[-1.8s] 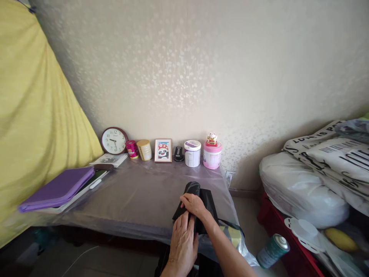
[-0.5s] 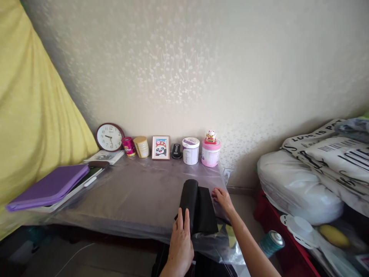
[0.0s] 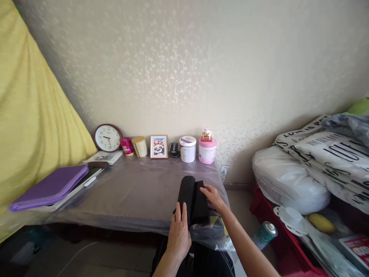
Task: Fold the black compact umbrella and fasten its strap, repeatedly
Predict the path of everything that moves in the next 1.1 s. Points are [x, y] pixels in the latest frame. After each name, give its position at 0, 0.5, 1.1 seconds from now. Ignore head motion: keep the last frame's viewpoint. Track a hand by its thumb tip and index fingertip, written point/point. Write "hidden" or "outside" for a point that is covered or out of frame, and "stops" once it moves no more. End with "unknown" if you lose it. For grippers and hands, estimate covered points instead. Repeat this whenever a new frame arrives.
right hand: [201, 189]/[200, 188] [191, 188]/[191, 183] [189, 186]/[188, 186]

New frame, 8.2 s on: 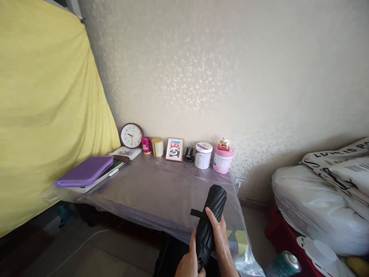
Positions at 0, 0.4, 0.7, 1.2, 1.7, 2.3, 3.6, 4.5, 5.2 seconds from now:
black compact umbrella: [210, 223] [209, 225] [208, 224] [208, 221] [204, 217] [202, 215] [200, 215] stops
left hand: [205, 273]/[195, 233] [212, 274]/[203, 236] [203, 272]/[191, 228] [202, 265]/[193, 222] [196, 240]/[196, 212] [196, 239]/[197, 213] [192, 247]/[191, 213] [184, 250]/[189, 218] [183, 246]/[190, 218]
right hand: [209, 210]/[209, 208] [212, 208]/[208, 209] [207, 211]/[206, 211] [207, 210]/[206, 210] [205, 209]/[214, 202] [207, 212]/[204, 211] [199, 207]/[198, 204] [203, 205]/[199, 201] [202, 209]/[199, 208]

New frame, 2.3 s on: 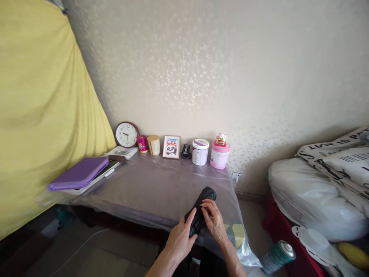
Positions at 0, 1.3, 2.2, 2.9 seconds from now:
left hand: [193, 235]/[194, 209] [190, 242]/[189, 210] [182, 246]/[187, 215] [181, 242]/[187, 215]
right hand: [204, 208]/[201, 207] [196, 203]/[195, 201] [200, 201]/[196, 198] [199, 205]/[196, 205]

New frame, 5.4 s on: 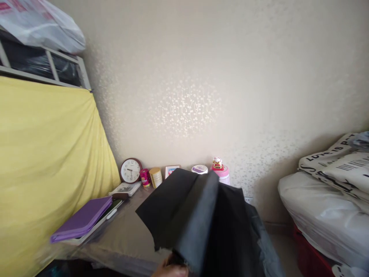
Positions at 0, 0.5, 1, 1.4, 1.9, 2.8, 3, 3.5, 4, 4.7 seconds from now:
black compact umbrella: hidden hidden [205, 236] [209, 242] [211, 250] [212, 251] [212, 251] [212, 254] [213, 253] [210, 252]

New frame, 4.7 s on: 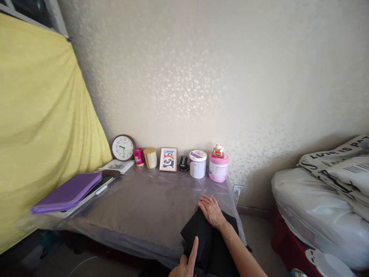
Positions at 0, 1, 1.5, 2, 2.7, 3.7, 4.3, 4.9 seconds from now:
left hand: outside/[195, 239] outside/[196, 240] [193, 268]/[195, 235] [190, 267]/[194, 238] [193, 266]/[194, 236] [195, 265]/[195, 239] [199, 265]/[199, 241] [193, 258]/[200, 234]
right hand: [201, 203]/[198, 203] [204, 197]/[203, 200] [205, 196]/[203, 199] [196, 220]/[191, 221] [236, 213]/[235, 212] [201, 209]/[202, 204] [194, 210]/[192, 214] [197, 225]/[190, 225]

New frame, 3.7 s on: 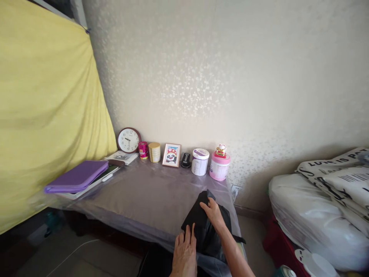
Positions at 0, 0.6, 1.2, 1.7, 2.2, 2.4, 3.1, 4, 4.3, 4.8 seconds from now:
left hand: [193, 251]/[194, 228] [198, 250]/[198, 230] [191, 245]/[199, 225] [189, 253]/[197, 225] [186, 261]/[196, 223] [185, 262]/[196, 223] [189, 265]/[196, 222] [188, 252]/[187, 228] [199, 244]/[201, 223] [198, 251]/[196, 224]
right hand: [201, 202]/[203, 198] [195, 202]/[193, 206] [197, 215]/[191, 215] [202, 195]/[198, 197] [234, 213]/[231, 213] [231, 217]/[229, 220] [215, 203]/[213, 206] [198, 201]/[197, 199] [197, 204]/[193, 203] [197, 209]/[192, 208]

